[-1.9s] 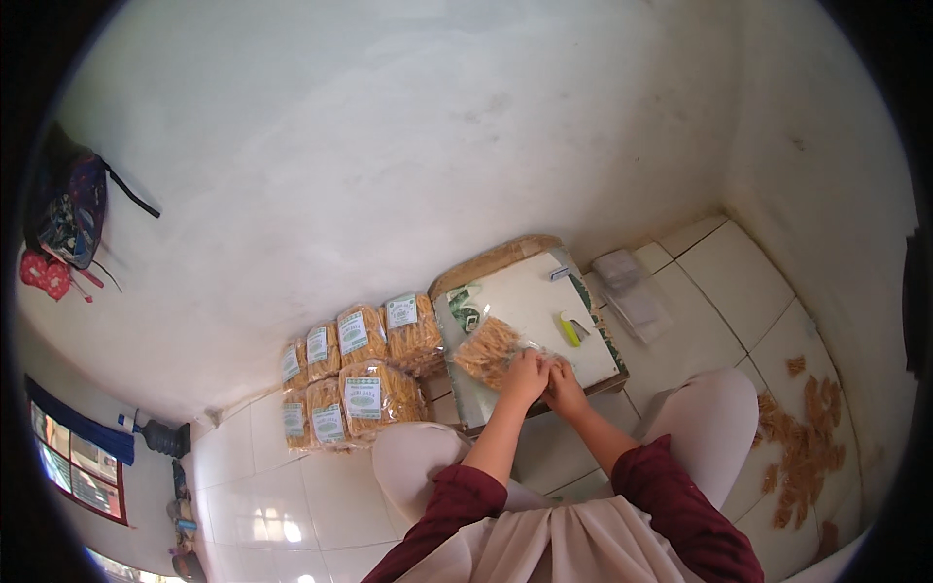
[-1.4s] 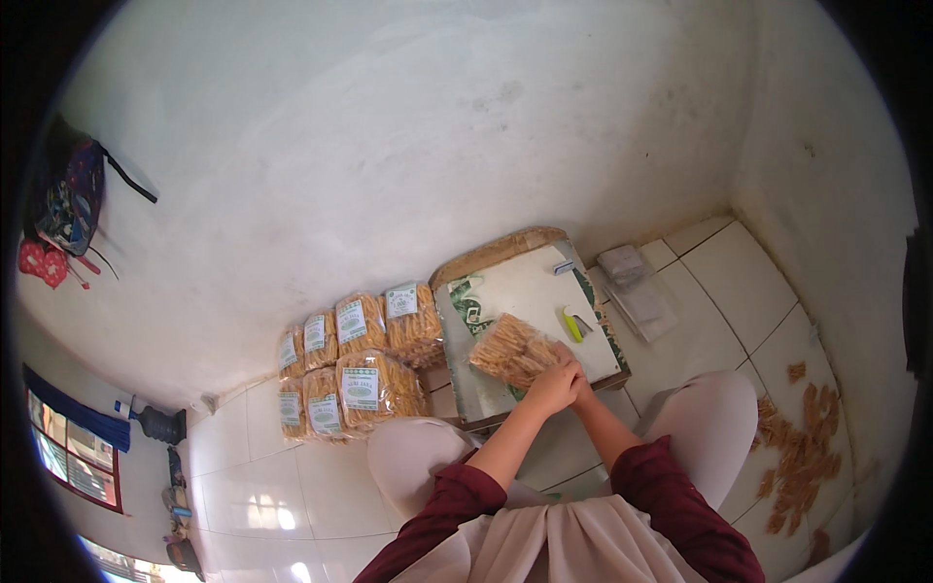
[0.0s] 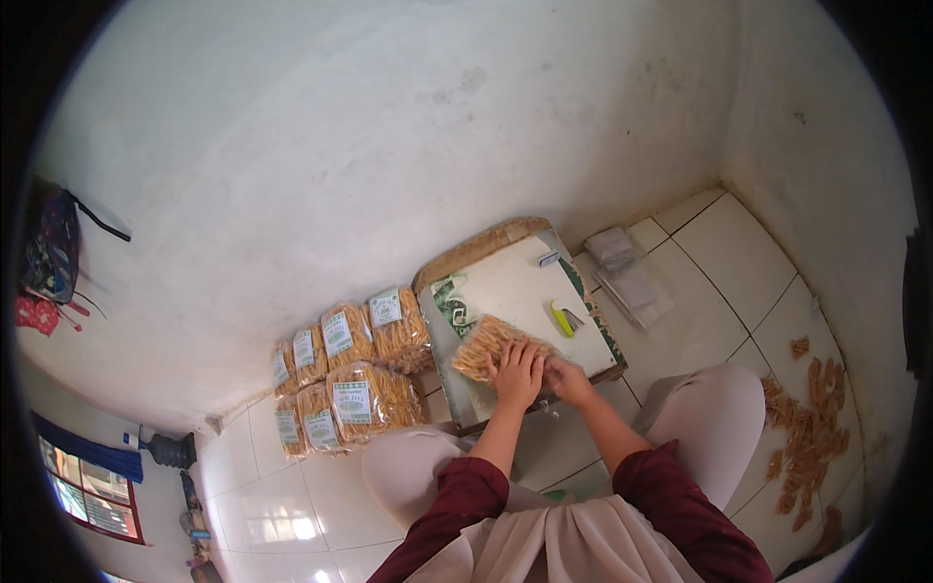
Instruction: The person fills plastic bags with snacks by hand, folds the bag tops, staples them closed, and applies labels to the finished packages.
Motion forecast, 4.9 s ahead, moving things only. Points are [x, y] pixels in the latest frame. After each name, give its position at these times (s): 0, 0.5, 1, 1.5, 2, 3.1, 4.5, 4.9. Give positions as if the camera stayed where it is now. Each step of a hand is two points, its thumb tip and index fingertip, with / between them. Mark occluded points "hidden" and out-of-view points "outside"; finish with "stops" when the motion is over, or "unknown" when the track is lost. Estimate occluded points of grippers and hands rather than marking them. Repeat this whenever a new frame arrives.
left hand: [540, 358]/[536, 345] [543, 358]/[538, 345] [550, 362]/[542, 344] [561, 366]/[552, 341] [551, 363]/[546, 338] [538, 367]/[535, 347] [539, 351]/[533, 330] [537, 351]/[532, 334]
right hand: [547, 370]/[547, 363] [549, 366]/[548, 346] [553, 365]/[557, 356] [559, 378]/[566, 354] [548, 381]/[558, 359] [539, 392]/[540, 384] [562, 356]/[560, 344] [562, 358]/[560, 337]

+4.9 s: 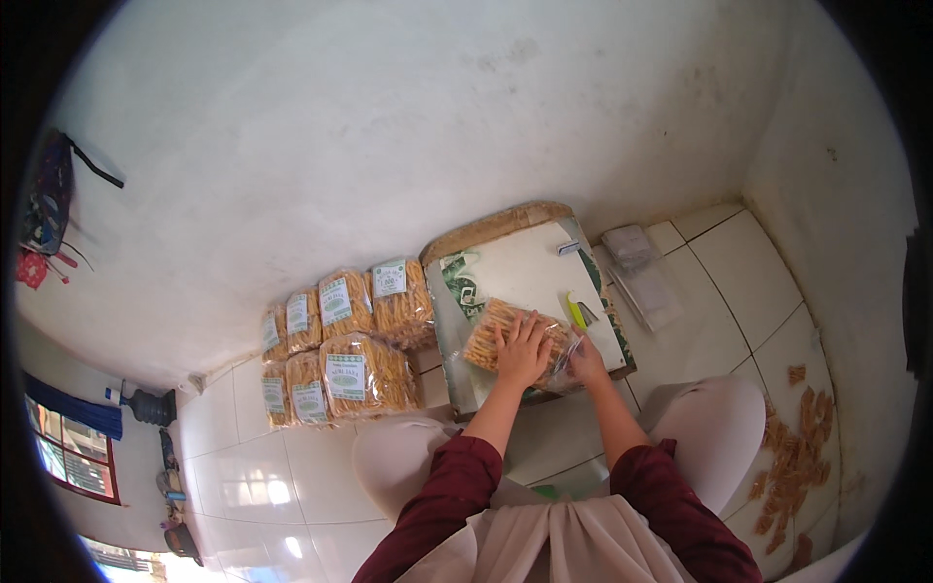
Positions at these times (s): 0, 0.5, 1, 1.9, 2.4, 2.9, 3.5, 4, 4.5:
left hand: [549, 341]/[545, 322] [541, 333]/[541, 317] [527, 318]/[534, 313] [532, 318]/[536, 310] [531, 316]/[536, 310] [504, 329]/[499, 315] [479, 313]/[492, 305] [529, 335]/[527, 315] [540, 348]/[542, 325]
right hand: [571, 351]/[571, 329] [569, 356]/[566, 337] [569, 353]/[573, 349] [556, 371]/[566, 354] [551, 374]/[557, 365] [554, 382]/[535, 376] [539, 362]/[540, 357] [547, 368]/[550, 363] [556, 376]/[557, 369]

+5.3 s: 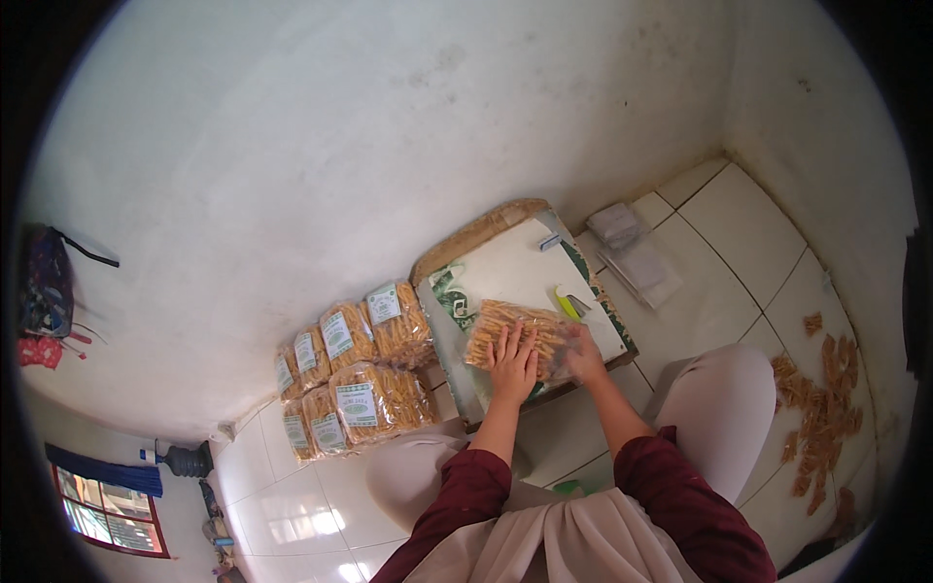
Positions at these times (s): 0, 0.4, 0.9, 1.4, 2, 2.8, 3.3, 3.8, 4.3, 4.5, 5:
large clear bag of snack packets: [518, 340] [517, 339] [515, 335] [514, 335] [513, 333] [514, 337] [510, 341] [496, 347] stops
left hand: [536, 351]/[536, 331] [537, 349]/[529, 325] [536, 347]/[523, 321] [530, 344]/[518, 319] [530, 342]/[518, 318] [553, 328]/[548, 304] [557, 323]/[552, 301] [550, 313]/[536, 291] [598, 299]/[597, 279] [603, 300]/[607, 282] [607, 301]/[613, 288]
right hand: [569, 353]/[564, 324] [573, 349]/[566, 320] [561, 345]/[564, 327] [560, 335]/[559, 335] [571, 336]/[567, 329] [565, 328]/[565, 319] [562, 328]/[557, 323] [657, 282]/[653, 276] [660, 267]/[659, 264] [644, 255]/[641, 254] [643, 253]/[644, 259]

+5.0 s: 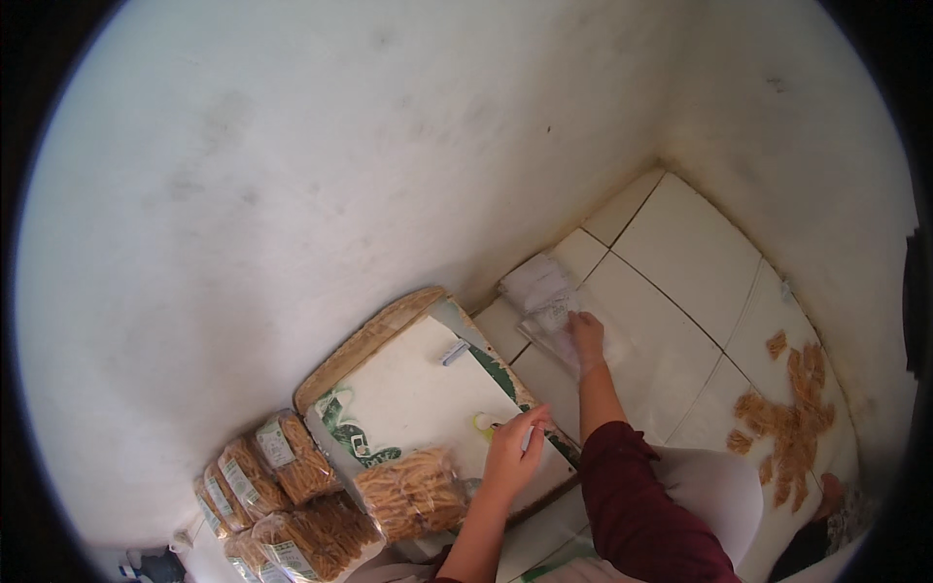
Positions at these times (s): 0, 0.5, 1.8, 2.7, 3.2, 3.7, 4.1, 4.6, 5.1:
large clear bag of snack packets: [413, 494] [413, 494] [413, 494] [413, 494] [429, 502] [434, 482] [432, 488] [432, 501] [445, 504]
white and green paper label: [555, 316] [607, 368] [607, 481] [524, 444] [522, 452] [519, 459] [510, 460] [502, 459] [484, 472]
left hand: [538, 425]/[543, 405] [524, 441]/[515, 427] [517, 448]/[483, 441] [512, 475]/[504, 464] [523, 482]/[520, 467] [437, 475]/[435, 464] [457, 478]/[461, 470] [506, 498]/[486, 499] [516, 506]/[510, 503]
right hand: [568, 312]/[569, 318] [624, 372]/[625, 367] [632, 471]/[626, 457] [540, 451]/[538, 434] [541, 464]/[532, 443] [537, 464]/[530, 444] [531, 464]/[521, 443] [525, 465]/[518, 452] [514, 477]/[503, 467]

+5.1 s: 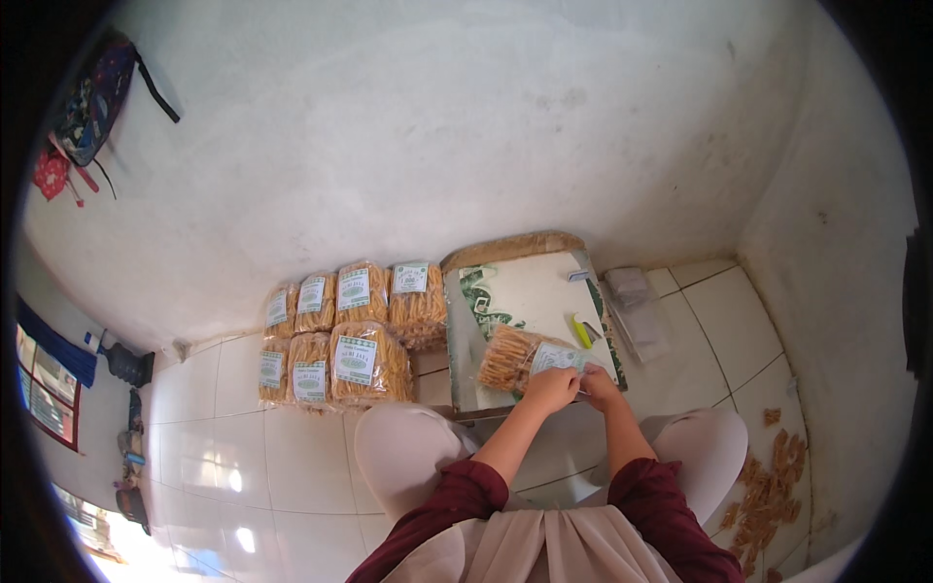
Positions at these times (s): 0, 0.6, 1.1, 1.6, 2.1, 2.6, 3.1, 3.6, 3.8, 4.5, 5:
white and green paper label: [555, 364] [557, 376] [549, 381] [550, 379] [549, 381] [547, 380] [544, 380] [544, 376] [542, 376] [543, 373] [537, 364]
left hand: [576, 380]/[570, 383] [551, 363]/[552, 358] [515, 356]/[513, 344] [517, 383]/[502, 340] [518, 384]/[505, 338] [520, 385]/[505, 339] [520, 384]/[505, 338] [518, 381]/[507, 338] [522, 375]/[507, 340] [558, 364]/[546, 341] [630, 339]/[629, 317]
right hand: [574, 376]/[569, 368] [564, 378]/[563, 375] [558, 384]/[560, 382] [557, 382]/[557, 378] [557, 386]/[556, 380] [555, 384]/[556, 378] [554, 386]/[554, 380] [555, 378]/[556, 377] [553, 379]/[556, 378] [560, 378]/[570, 385] [700, 341]/[700, 317]

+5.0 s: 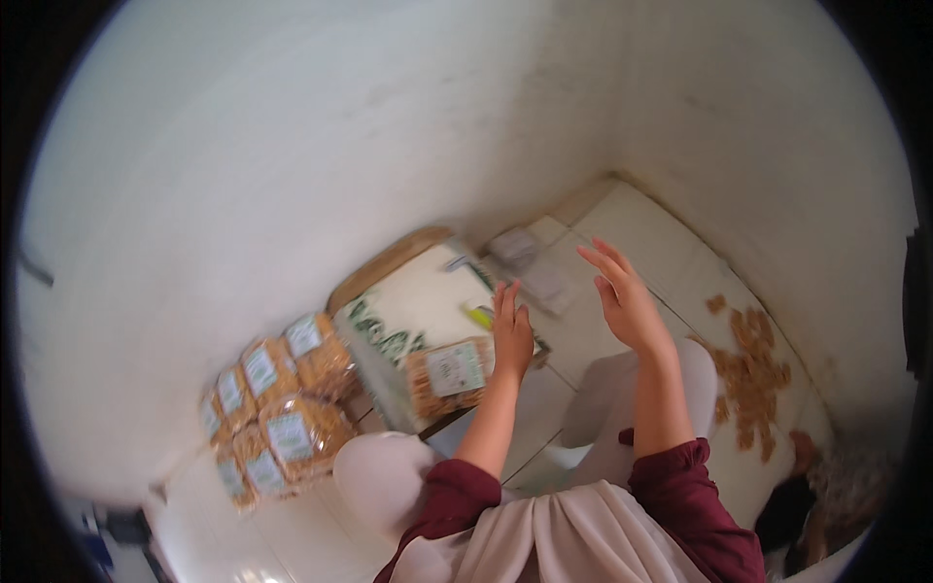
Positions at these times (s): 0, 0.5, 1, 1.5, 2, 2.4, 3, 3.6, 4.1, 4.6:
large clear bag of snack packets: [450, 375] [450, 375] [450, 375] [450, 375] [450, 375] [448, 367] [453, 366] [432, 336] [422, 343] [424, 334]
white and green paper label: [455, 369] [455, 369] [455, 369] [455, 369] [455, 369] [452, 367] [449, 361] [445, 351] [427, 361] [425, 356]
small clear packet of snack sticks: hidden hidden hidden [677, 373] [677, 210] [488, 268] [510, 247] [427, 282] [429, 317] [434, 318]
left hand: [531, 306]/[522, 284] [752, 322]/[743, 330] [726, 312]/[717, 319] [730, 298]/[711, 310] [527, 327]/[514, 311] [512, 332]/[509, 326] [453, 316]/[457, 313] [413, 307]/[415, 288] [408, 310]/[404, 289] [394, 303]/[405, 297]
right hand: [599, 281]/[589, 258] [734, 351]/[722, 345] [754, 343]/[768, 331] [672, 377]/[676, 373] [686, 218]/[667, 203] [493, 273]/[484, 262] [506, 239]/[502, 220] [447, 296]/[438, 272] [437, 322]/[435, 318] [461, 313]/[456, 298]

